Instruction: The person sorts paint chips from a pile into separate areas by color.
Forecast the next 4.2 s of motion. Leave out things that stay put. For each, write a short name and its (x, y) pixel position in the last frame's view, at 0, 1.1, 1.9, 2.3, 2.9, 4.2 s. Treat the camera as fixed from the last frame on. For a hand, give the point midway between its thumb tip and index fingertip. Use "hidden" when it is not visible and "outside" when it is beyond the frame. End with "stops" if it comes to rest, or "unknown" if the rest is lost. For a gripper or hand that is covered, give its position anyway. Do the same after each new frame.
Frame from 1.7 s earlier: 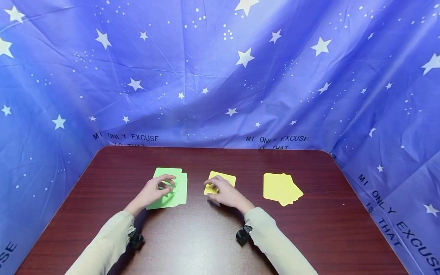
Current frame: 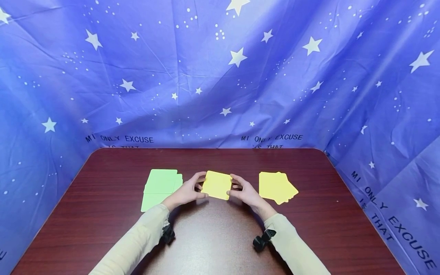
stack of yellow paint chips: (217, 185) (215, 181) (218, 178) (216, 178) (223, 179) (252, 179)
left hand: (210, 185) (209, 185) (205, 178) (206, 179) (213, 180) (241, 180)
right hand: (232, 184) (231, 183) (234, 182) (233, 182) (239, 182) (268, 184)

